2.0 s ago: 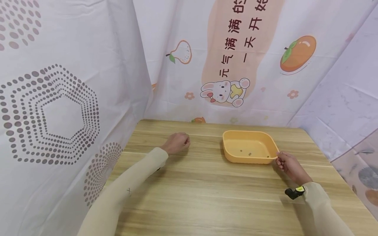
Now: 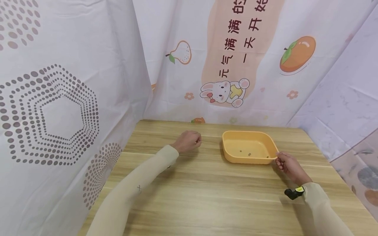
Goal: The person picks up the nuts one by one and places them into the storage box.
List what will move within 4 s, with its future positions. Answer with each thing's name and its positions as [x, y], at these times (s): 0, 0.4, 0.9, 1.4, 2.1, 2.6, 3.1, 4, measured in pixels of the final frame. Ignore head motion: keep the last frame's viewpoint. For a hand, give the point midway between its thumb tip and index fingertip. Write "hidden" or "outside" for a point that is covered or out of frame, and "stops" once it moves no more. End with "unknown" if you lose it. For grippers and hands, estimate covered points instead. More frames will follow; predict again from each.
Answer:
small metal nut: [200, 142] [204, 142] [210, 142] [216, 144] [222, 145] [228, 146] hidden hidden
left hand: [199, 143] [203, 142] [209, 142] [215, 144] [221, 146] [226, 147] [226, 149] [217, 148]

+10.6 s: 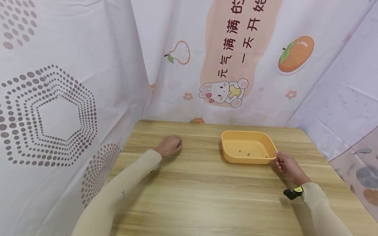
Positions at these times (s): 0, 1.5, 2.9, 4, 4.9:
small metal nut: [181, 146] [191, 145] [203, 144] [214, 145] [224, 146]
left hand: [179, 146] [190, 145] [202, 145] [212, 145] [222, 147]

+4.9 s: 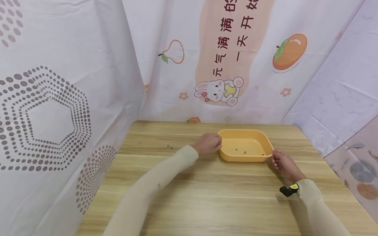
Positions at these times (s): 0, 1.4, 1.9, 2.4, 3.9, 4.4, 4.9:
left hand: [219, 146] [209, 147] [189, 146] [173, 146] [165, 149] stops

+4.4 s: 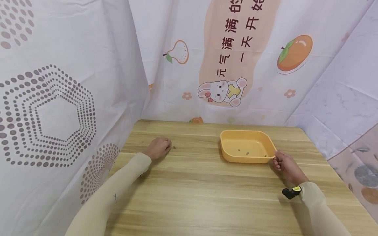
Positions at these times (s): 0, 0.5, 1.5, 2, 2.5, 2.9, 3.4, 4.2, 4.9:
left hand: [168, 149] [168, 149] [167, 148] [168, 147] [171, 152] [171, 153] [172, 152] [177, 148] [184, 146]

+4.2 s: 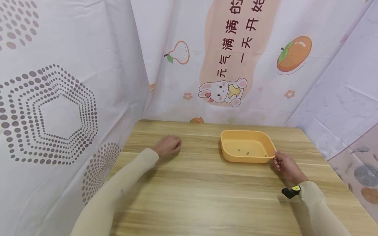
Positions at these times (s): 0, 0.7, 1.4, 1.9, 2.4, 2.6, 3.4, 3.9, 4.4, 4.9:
small metal nut: [180, 145] [186, 144] [192, 143] [197, 142] [202, 143] [204, 143] [213, 144] [219, 145] [221, 145] [225, 145]
left hand: [177, 148] [184, 146] [191, 144] [195, 144] [200, 144] [202, 145] [211, 145] [217, 148] [220, 146] [224, 147]

